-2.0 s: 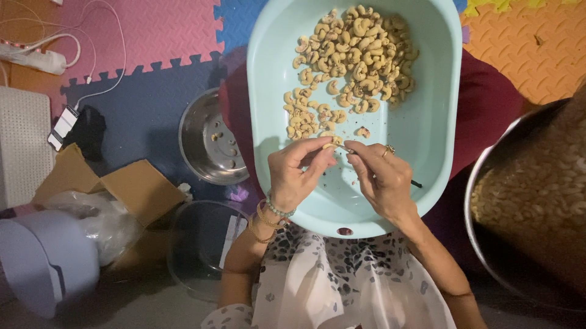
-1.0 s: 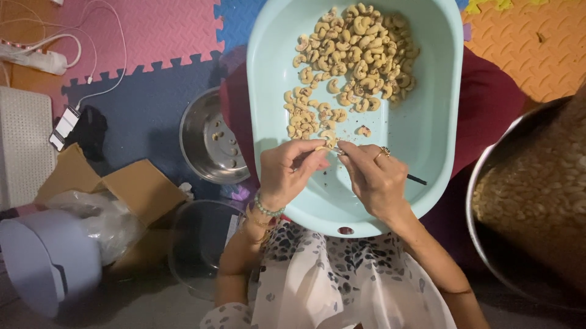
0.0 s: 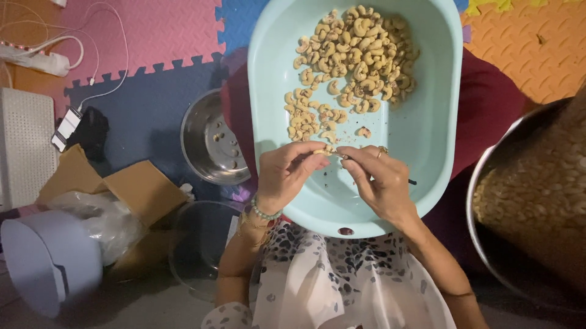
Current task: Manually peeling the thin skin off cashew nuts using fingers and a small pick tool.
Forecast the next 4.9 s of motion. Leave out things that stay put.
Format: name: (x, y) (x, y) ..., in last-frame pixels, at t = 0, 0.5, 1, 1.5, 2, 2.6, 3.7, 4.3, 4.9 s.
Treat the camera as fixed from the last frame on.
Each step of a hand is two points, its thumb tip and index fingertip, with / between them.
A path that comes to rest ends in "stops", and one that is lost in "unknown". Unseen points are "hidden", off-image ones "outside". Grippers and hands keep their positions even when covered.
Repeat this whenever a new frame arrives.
cashew nut: (326, 150) (326, 149) (335, 170) (336, 157) (325, 151) (327, 155) (327, 159) stops
left hand: (321, 155)/(325, 144) (326, 157)/(320, 143) (332, 176)/(331, 166) (335, 161)/(333, 150) (319, 155)/(323, 142) (324, 162)/(329, 145) (324, 166)/(332, 150) stops
right hand: (346, 158)/(340, 151) (344, 158)/(339, 151) (351, 144)/(345, 138) (342, 161)/(342, 152) (347, 163)/(339, 154) (347, 165)/(337, 157) (354, 165)/(348, 157) stops

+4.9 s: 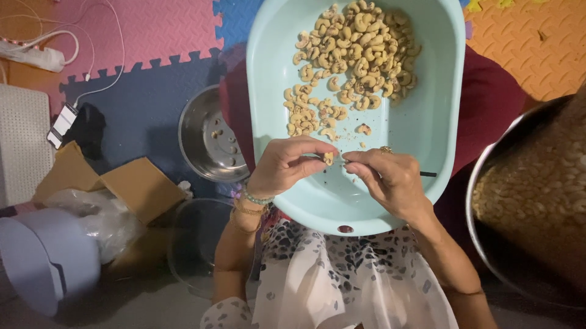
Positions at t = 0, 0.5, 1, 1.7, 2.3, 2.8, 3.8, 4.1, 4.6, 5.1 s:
black-handled pick tool: (385, 167) (386, 166) (385, 165) (385, 164) (385, 163) (374, 160) (409, 151) (408, 152) (411, 154) (417, 137)
small stainless steel bowl: (223, 133) (223, 133) (223, 133) (223, 133) (223, 133) (223, 133) (223, 133) (225, 136) (202, 112) (256, 60)
left hand: (321, 165)/(332, 149) (319, 161)/(328, 145) (321, 160)/(329, 143) (323, 162)/(331, 147) (324, 158)/(331, 142) (326, 159)/(335, 145) (241, 151)/(231, 142) (248, 187)/(248, 177) (246, 148)/(243, 140) (270, 113)/(255, 104)
right hand: (353, 165)/(347, 159) (352, 168)/(348, 161) (348, 165)/(348, 161) (347, 163)/(347, 160) (353, 159)/(349, 154) (342, 160)/(343, 150) (405, 131)/(405, 126) (403, 134)/(403, 128) (410, 134)/(409, 130) (437, 116)/(416, 117)

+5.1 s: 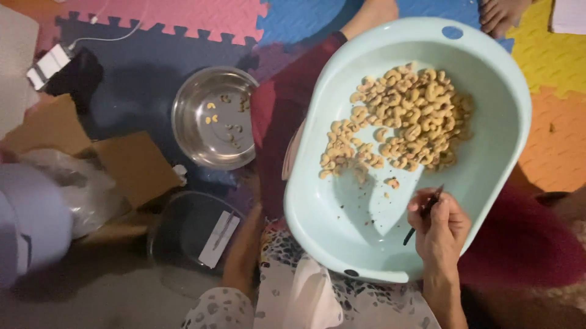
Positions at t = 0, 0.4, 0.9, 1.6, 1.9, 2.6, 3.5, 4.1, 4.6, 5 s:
light turquoise plastic basin: (405, 151) (405, 151) (405, 151) (405, 151) (405, 151) (425, 135) (422, 121) (422, 139) stops
black-handled pick tool: (424, 214) (410, 186) (405, 179) (390, 167) (405, 174) (577, 176) (529, 188) (559, 205) (551, 198) (489, 175)
left hand: (282, 154)/(269, 143) (330, 105)/(302, 87) (370, 45)/(334, 9) (332, 79)/(313, 82) (291, 164)/(282, 160) (316, 150)/(314, 135) (326, 173)/(313, 144) (347, 157)/(351, 133) (403, 124)/(408, 124) (414, 134)/(418, 121)
right hand: (444, 198)/(424, 194) (414, 173)/(399, 174) (401, 170)/(389, 177) (382, 159)/(370, 164) (394, 148)/(384, 155) outside/(578, 157) (518, 179)/(518, 167) (552, 193)/(556, 181) (532, 197)/(539, 184) (473, 166)/(463, 158)

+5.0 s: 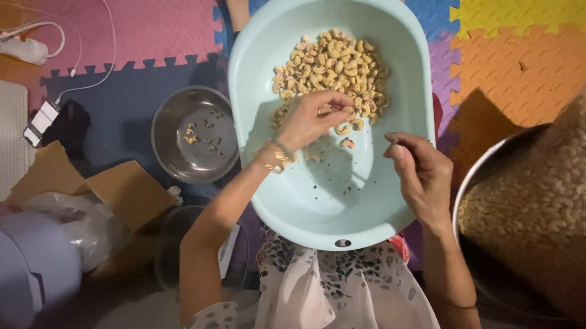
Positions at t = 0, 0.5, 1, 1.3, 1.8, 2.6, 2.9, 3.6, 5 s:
black-handled pick tool: (409, 154) (365, 164) (375, 171) (373, 171) (374, 169) (383, 170) (376, 168) (374, 170) (378, 167)
cashew nut: (350, 111) (325, 143) (328, 153) (328, 153) (329, 156) (329, 155) (325, 153) (326, 160) (326, 152)
left hand: (346, 117)/(350, 103) (319, 151)/(326, 127) (321, 160)/(330, 142) (321, 160)/(330, 142) (322, 166)/(331, 146) (326, 167)/(329, 144) (321, 164)/(325, 144) (318, 163)/(326, 145) (314, 153)/(329, 139)
right hand: (394, 146)/(387, 138) (350, 158)/(342, 149) (347, 167)/(340, 159) (345, 166)/(339, 160) (343, 167)/(339, 161) (352, 160)/(348, 150) (352, 163)/(349, 155) (342, 166)/(339, 160) (347, 158)/(348, 150)

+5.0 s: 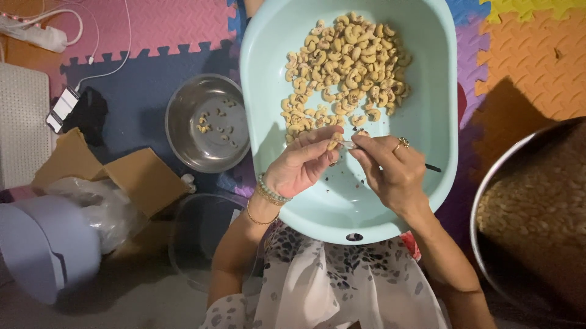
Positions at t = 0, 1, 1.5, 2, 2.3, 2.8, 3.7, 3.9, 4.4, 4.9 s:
black-handled pick tool: (389, 155) (384, 148) (380, 154) (375, 151) (375, 151) (373, 154) (376, 156) (379, 158) stops
cashew nut: (335, 141) (335, 149) (343, 152) (342, 146) (343, 147) (336, 144) (331, 136) stops
left hand: (322, 142)/(338, 128) (334, 154)/(333, 140) (339, 162)/(341, 147) (339, 159)/(337, 134) (341, 161)/(335, 135) (335, 154)/(325, 136) (323, 141)/(327, 126) (322, 141)/(326, 124) stops
right hand: (357, 147)/(357, 138) (363, 139)/(363, 132) (347, 155)/(349, 144) (354, 148)/(351, 139) (350, 149)/(350, 139) (349, 148)/(350, 133) (357, 148)/(350, 136) (354, 149)/(348, 138) stops

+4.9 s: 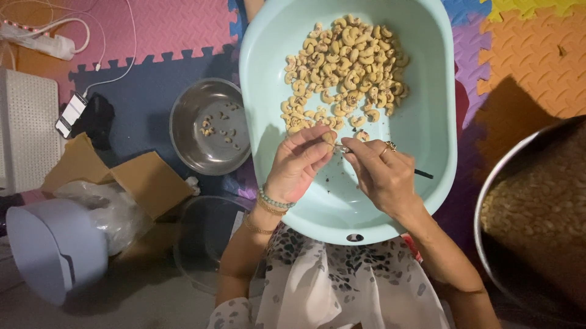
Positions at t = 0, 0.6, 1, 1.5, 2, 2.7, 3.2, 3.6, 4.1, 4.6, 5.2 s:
black-handled pick tool: (383, 161) (383, 157) (380, 161) (380, 162) (380, 161) (380, 160) (381, 161) (381, 160) (404, 143) (415, 142) (404, 142)
left hand: (322, 147)/(325, 129) (322, 153)/(326, 135) (322, 150)/(323, 130) (323, 150)/(323, 129) (322, 150)/(322, 132) (321, 153)/(318, 132) (319, 151)/(315, 132) (320, 150)/(315, 133) (247, 156)/(233, 145) (223, 121)/(218, 115) (313, 61)/(322, 51)
right hand: (353, 150)/(346, 142) (354, 145)/(349, 139) (349, 152)/(344, 144) (350, 152)/(344, 144) (349, 151)/(344, 144) (350, 151)/(344, 146) (349, 152)/(343, 145) (349, 152)/(344, 145) (393, 134)/(382, 124) (415, 132)/(401, 122) (399, 136)/(392, 123)

